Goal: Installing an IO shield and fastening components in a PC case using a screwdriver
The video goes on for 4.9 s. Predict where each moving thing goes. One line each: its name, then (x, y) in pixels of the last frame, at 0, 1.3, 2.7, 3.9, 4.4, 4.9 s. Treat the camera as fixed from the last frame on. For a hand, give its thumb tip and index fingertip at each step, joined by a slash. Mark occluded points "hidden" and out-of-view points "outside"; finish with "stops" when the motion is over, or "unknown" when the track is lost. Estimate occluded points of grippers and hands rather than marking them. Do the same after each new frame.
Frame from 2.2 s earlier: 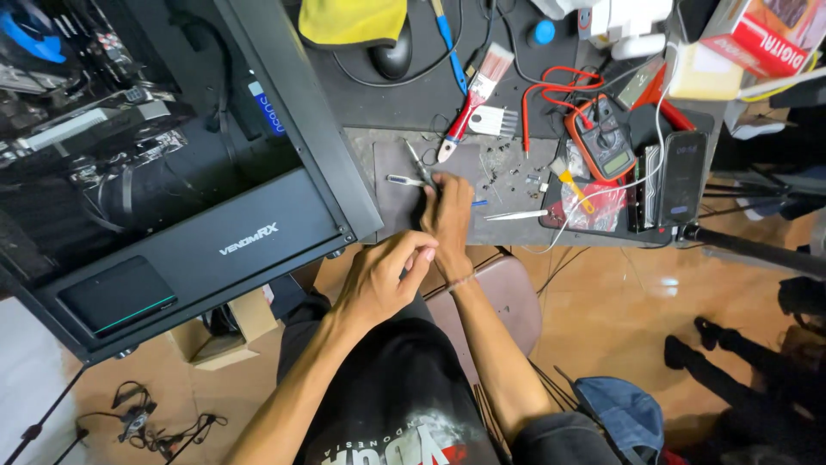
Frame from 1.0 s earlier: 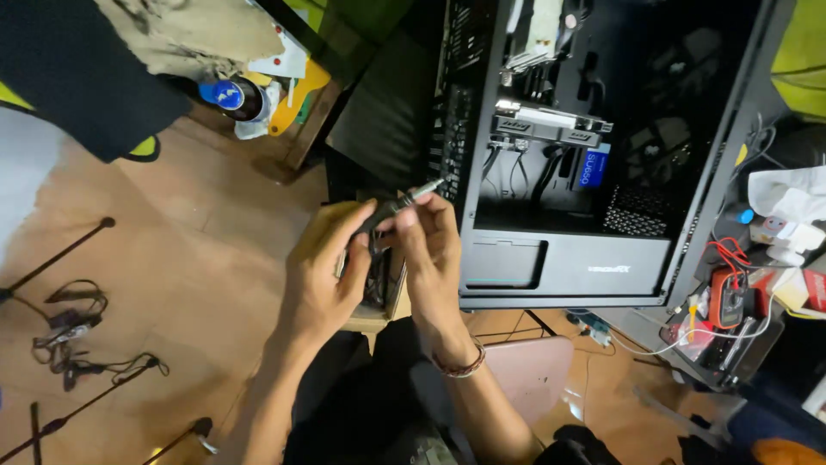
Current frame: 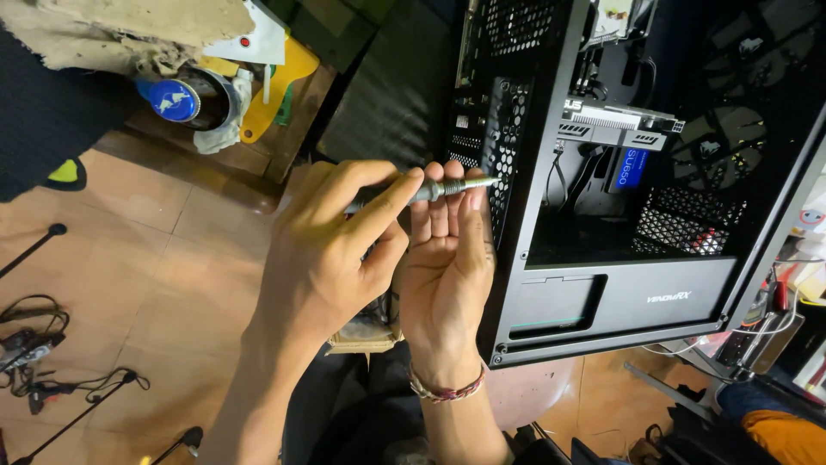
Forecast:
left hand: (379, 203)/(418, 174) (409, 196)/(429, 165) (405, 189)/(403, 165) (397, 178)/(390, 199) (389, 178)/(391, 201) (356, 185)/(368, 205)
right hand: (478, 200)/(467, 171) (469, 195)/(470, 169) (510, 189)/(510, 161) (505, 188)/(502, 165) (508, 192)/(504, 160) (497, 193)/(495, 165)

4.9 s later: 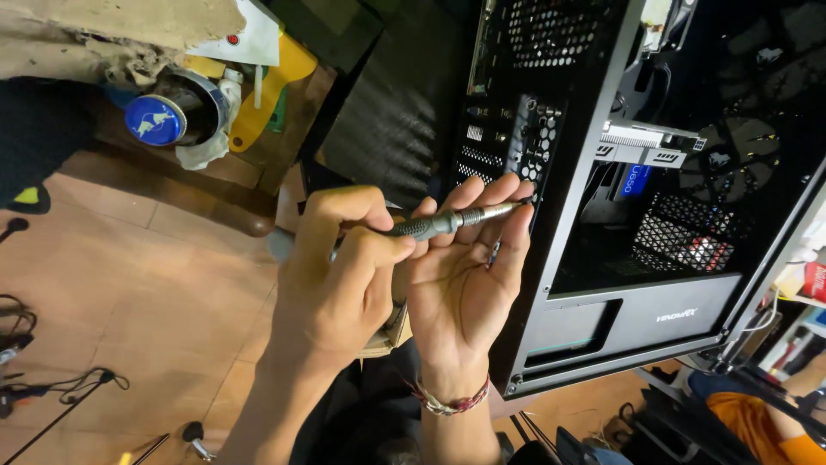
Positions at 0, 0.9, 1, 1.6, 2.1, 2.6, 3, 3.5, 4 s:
grey precision screwdriver: (429, 226) (409, 230) (412, 231) (439, 231) (432, 234) (424, 232) (419, 231) (442, 225) (450, 218)
left hand: (383, 225)/(396, 247) (365, 218)/(369, 245) (366, 221)/(373, 249) (387, 224)/(400, 250) (382, 228)/(394, 256) (378, 215)/(389, 249) (373, 216)/(385, 251) (395, 216)/(409, 246) (406, 207)/(420, 236)
right hand: (528, 221)/(526, 191) (531, 218)/(506, 199) (531, 218)/(506, 200) (537, 222)/(515, 200) (537, 220)/(510, 205) (536, 220)/(502, 210) (527, 215)/(493, 209) (527, 218)/(503, 188) (528, 220)/(512, 188)

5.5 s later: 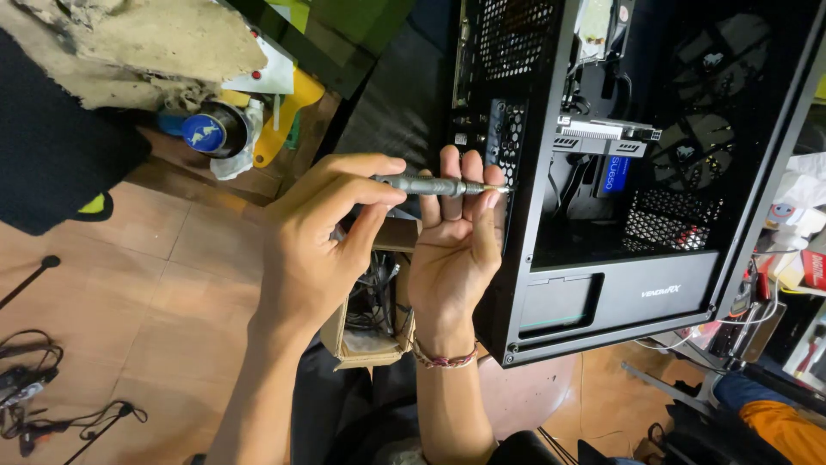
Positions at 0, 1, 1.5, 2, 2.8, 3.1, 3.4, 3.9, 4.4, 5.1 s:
grey precision screwdriver: (422, 185) (425, 198) (427, 201) (428, 205) (427, 203) (426, 205) (427, 206) (434, 205) stops
left hand: (391, 188)/(397, 200) (383, 199)/(398, 212) (388, 205)/(404, 217) (386, 206)/(403, 225) (384, 206)/(406, 225) (383, 210)/(403, 228) (381, 209)/(403, 226) (393, 212)/(413, 229) (391, 212)/(411, 230) (401, 208)/(418, 214)
right hand: (490, 199)/(489, 169) (511, 202)/(509, 175) (508, 203)/(508, 174) (510, 205)/(508, 179) (507, 204)/(507, 177) (504, 204)/(502, 177) (507, 209)/(498, 181) (509, 202)/(502, 175) stops

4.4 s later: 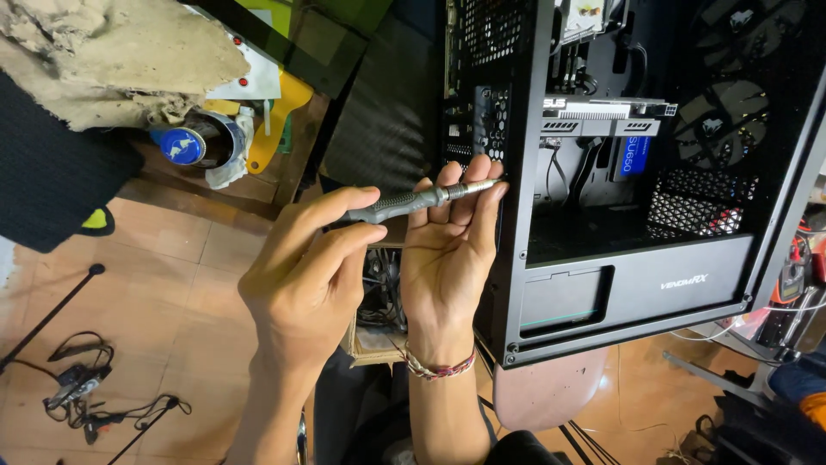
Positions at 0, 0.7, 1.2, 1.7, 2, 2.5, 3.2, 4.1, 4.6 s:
grey precision screwdriver: (409, 203) (412, 198) (405, 187) (408, 193) (404, 192) (411, 192) (448, 334) (642, 332) (660, 332)
left hand: (355, 212)/(378, 229) (361, 207)/(380, 213) (361, 200)/(355, 179) (362, 196)/(363, 211) (373, 207)/(361, 185) (362, 193)/(371, 219) (444, 360)/(436, 325) (536, 185)/(519, 178) (557, 205)/(546, 192)
right hand: (500, 193)/(494, 165) (498, 187)/(490, 163) (494, 188)/(491, 161) (496, 188)/(489, 158) (493, 188)/(490, 158) (494, 188)/(488, 159) (519, 296)/(516, 258) (698, 288)/(667, 266) (711, 289)/(677, 270)

